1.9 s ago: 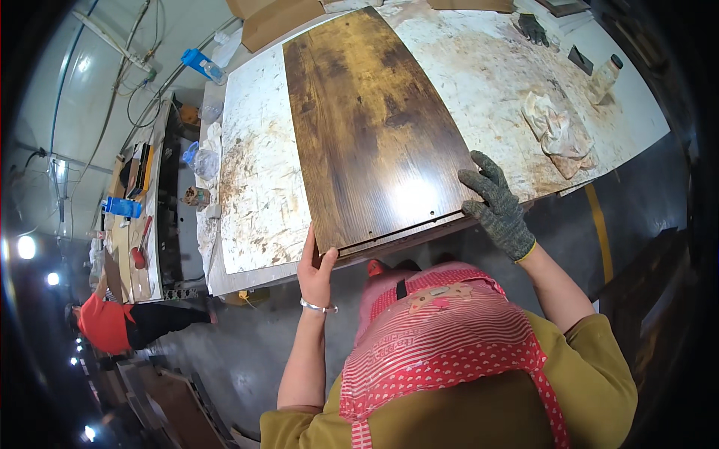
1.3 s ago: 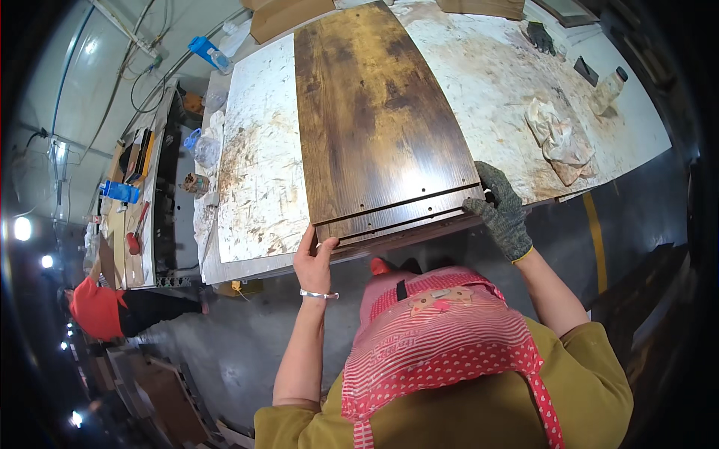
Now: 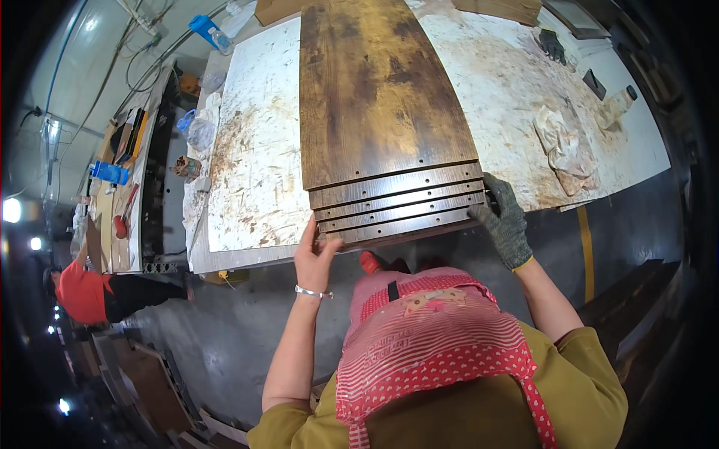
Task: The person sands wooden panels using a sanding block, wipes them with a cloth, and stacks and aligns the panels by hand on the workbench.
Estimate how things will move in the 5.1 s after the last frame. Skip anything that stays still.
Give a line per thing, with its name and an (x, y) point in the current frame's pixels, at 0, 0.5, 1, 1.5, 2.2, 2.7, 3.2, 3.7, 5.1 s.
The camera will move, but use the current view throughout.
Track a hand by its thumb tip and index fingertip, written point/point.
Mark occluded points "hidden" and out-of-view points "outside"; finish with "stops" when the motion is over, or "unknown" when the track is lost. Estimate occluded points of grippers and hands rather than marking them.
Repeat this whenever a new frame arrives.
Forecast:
stack of brown wooden panels: (380, 114) (380, 112) (378, 113) (377, 110) (376, 106) (373, 107) (374, 101) (376, 69) (376, 69)
left hand: (338, 241)/(315, 217) (335, 235)/(319, 215) (335, 232)/(318, 216) (346, 236)/(332, 220) (348, 240)/(329, 218) (344, 231)/(323, 218) (341, 238)/(325, 217) (287, 170)/(291, 159) (193, 190)/(193, 184)
right hand: (472, 211)/(483, 181) (470, 211)/(482, 178) (468, 210)/(478, 181) (468, 212)/(478, 184) (466, 220)/(477, 188) (462, 210)/(475, 184) (472, 216)/(478, 189) (486, 157)/(492, 137) (252, 150)/(249, 126)

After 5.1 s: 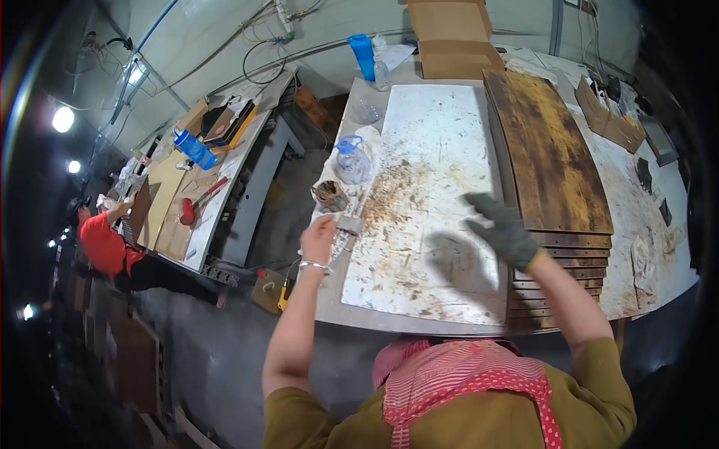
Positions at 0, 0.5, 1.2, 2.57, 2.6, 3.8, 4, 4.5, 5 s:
grey sanding block: (349, 224) (346, 220) (371, 214) (345, 190) (347, 191) (335, 188) (340, 177) (349, 186) (353, 188)
thin flat stained spatula: hidden hidden (328, 192) (309, 183) (311, 182) (318, 196) stops
left hand: (331, 225)/(332, 218) (317, 196)/(310, 197) (330, 183)/(324, 184) (292, 181)/(293, 184) (290, 182)/(292, 185) (302, 206)/(302, 210) (306, 199)/(305, 203) (305, 195)/(301, 198) (312, 191)/(308, 192)
right hand: (467, 225)/(465, 198) (353, 232)/(355, 224) (381, 222)/(387, 215) (355, 189)/(354, 191) (357, 189)/(355, 197) (349, 182)/(339, 192) (339, 176)/(347, 172) (362, 178)/(355, 189) (364, 201)/(358, 188)

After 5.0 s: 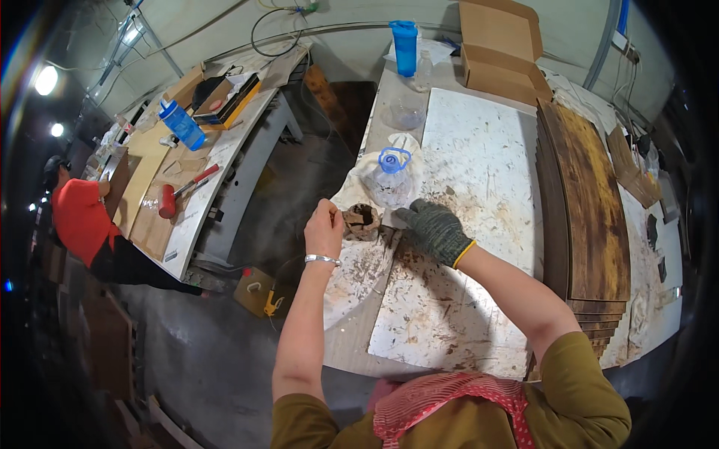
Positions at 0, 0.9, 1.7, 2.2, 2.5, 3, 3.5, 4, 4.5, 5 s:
grey sanding block: (395, 219) (575, 371) (554, 380) (594, 375) (567, 367) (603, 365) (533, 379) (574, 354) (601, 357) (541, 365)
left hand: (338, 211)/(332, 212) (516, 225)/(516, 218) (572, 242)/(577, 225) stops
right hand: (405, 234)/(397, 216) (579, 380)/(573, 370) (543, 390)/(557, 377) (588, 379)/(595, 376) (557, 379)/(571, 367) (597, 371)/(605, 365) (527, 391)/(535, 373) (568, 364)/(577, 356) (594, 364)/(603, 356) (539, 375)/(545, 367)

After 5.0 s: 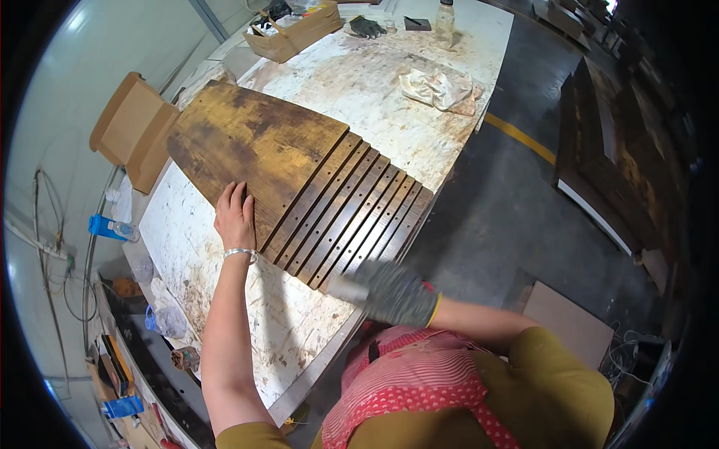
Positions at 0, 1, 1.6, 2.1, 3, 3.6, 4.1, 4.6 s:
grey sanding block: (346, 290) (346, 257) (361, 196) (380, 145) (348, 134) (283, 216) (280, 256) (373, 156)
right hand: (357, 297)/(358, 281) (349, 263)/(353, 253) (361, 205)/(372, 194) (380, 156)/(387, 138) (351, 144)/(357, 126) (290, 229)/(294, 203) (298, 269)/(291, 238) (376, 166)/(384, 148)

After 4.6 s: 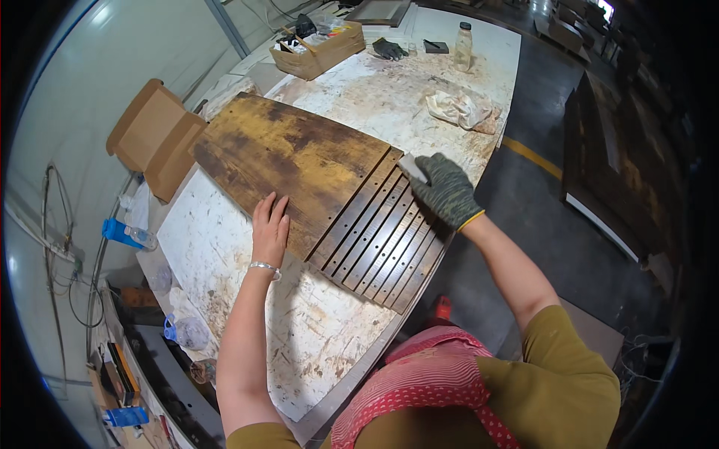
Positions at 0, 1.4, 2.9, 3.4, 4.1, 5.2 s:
grey sanding block: (412, 169) (373, 243) (407, 217) (345, 299) (414, 253) (436, 206)
left hand: (285, 217)/(284, 200) (281, 217)/(282, 200) (275, 220)/(273, 203) (279, 218)/(277, 200) (281, 212)/(280, 195) (274, 223)/(271, 207)
right hand: (416, 178)/(422, 163) (393, 258)/(384, 234) (414, 229)/(408, 206) (359, 299)/(358, 291) (420, 265)/(424, 245) (446, 208)/(433, 197)

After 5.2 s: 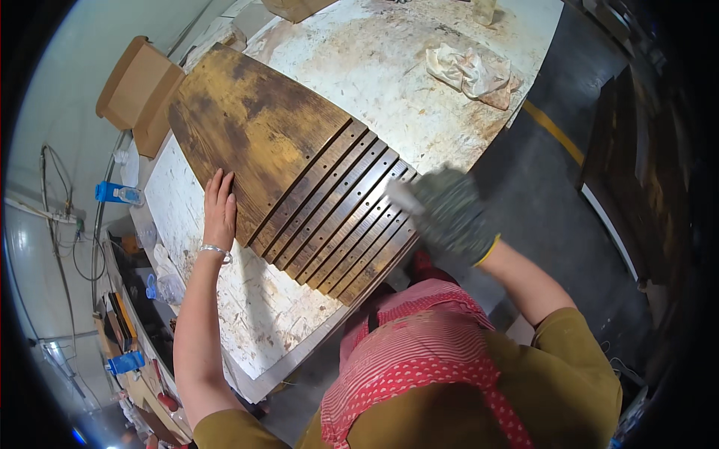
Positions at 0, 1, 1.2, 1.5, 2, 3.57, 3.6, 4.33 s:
grey sanding block: (404, 198) (373, 232) (325, 277) (392, 219) (379, 253) (433, 134) (438, 136) (281, 299)
right hand: (417, 201)/(401, 186) (392, 237)/(373, 220) (343, 275)/(324, 269) (412, 220)/(399, 208) (401, 250)/(390, 238) (429, 158)/(427, 136) (442, 151)/(444, 126) (287, 316)/(290, 287)

